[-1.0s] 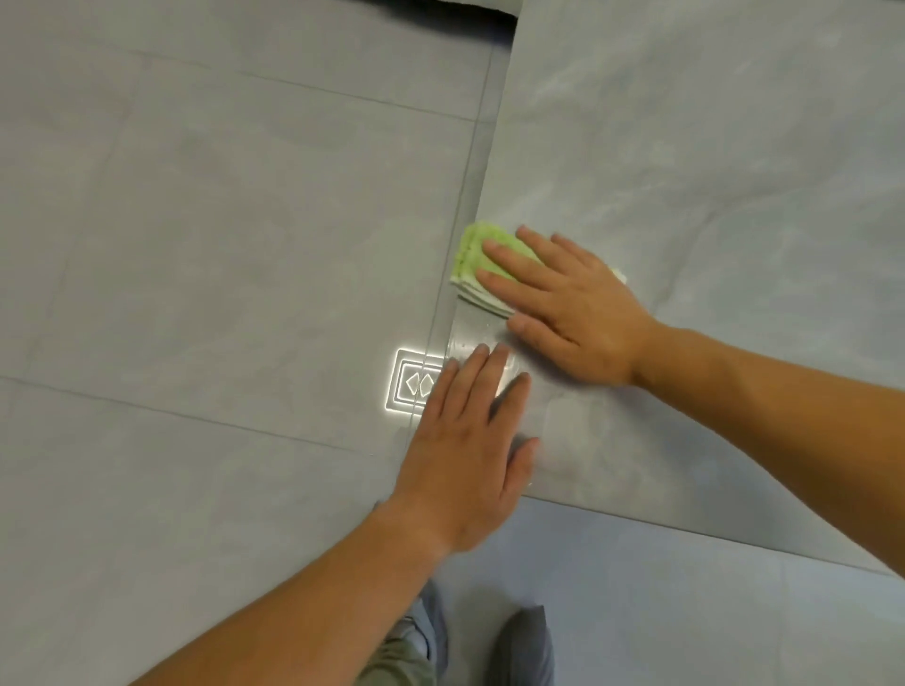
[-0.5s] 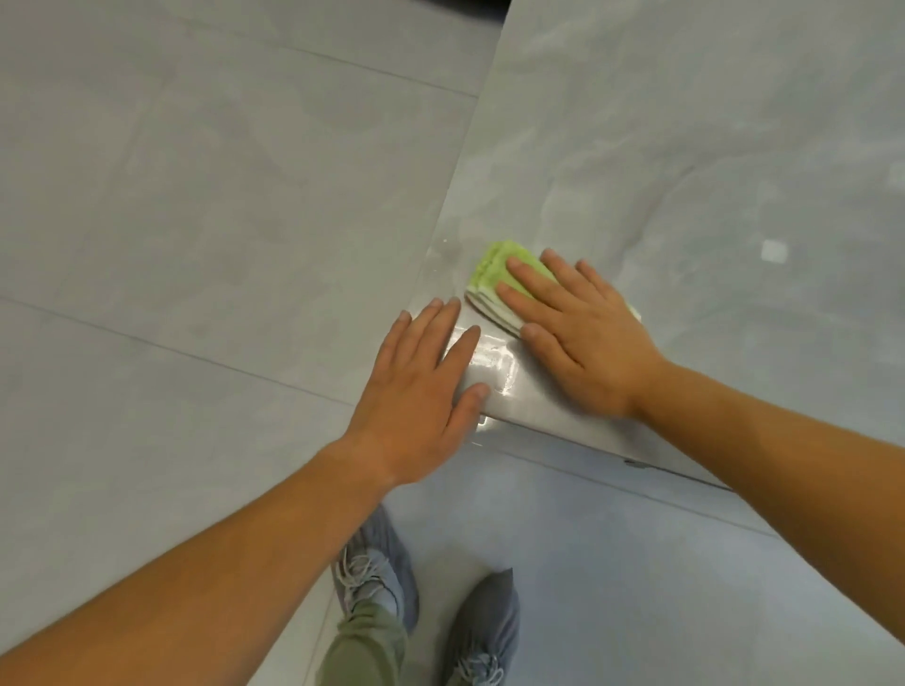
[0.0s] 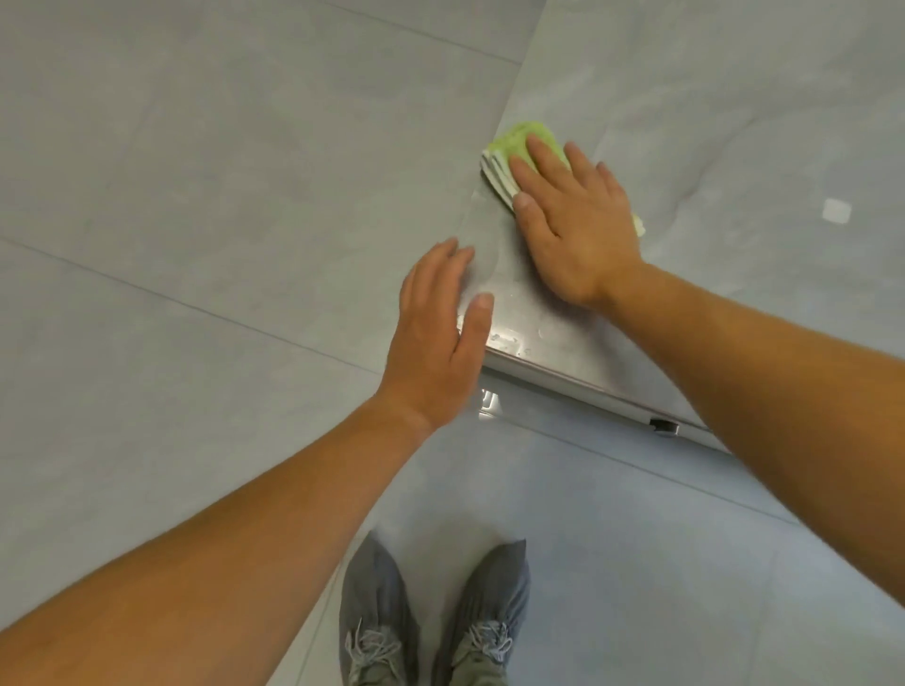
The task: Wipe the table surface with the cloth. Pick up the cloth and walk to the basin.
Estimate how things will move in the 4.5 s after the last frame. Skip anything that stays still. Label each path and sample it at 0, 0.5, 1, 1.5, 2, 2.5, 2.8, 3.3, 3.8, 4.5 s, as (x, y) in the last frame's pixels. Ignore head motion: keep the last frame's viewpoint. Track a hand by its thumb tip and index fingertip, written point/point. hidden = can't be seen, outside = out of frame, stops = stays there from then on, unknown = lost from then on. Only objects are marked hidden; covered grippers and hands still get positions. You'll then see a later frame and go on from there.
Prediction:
green and white folded cloth: (554, 184) (515, 324) (768, 380) (774, 406) outside outside outside outside outside outside
left hand: (480, 292)/(467, 254) (444, 215)/(474, 236) (530, 299)/(500, 251) (819, 346)/(762, 300) outside outside outside outside outside outside
right hand: (522, 199)/(517, 160) (489, 370)/(473, 310) (721, 380)/(751, 336) (808, 438)/(820, 471) outside outside outside outside outside outside

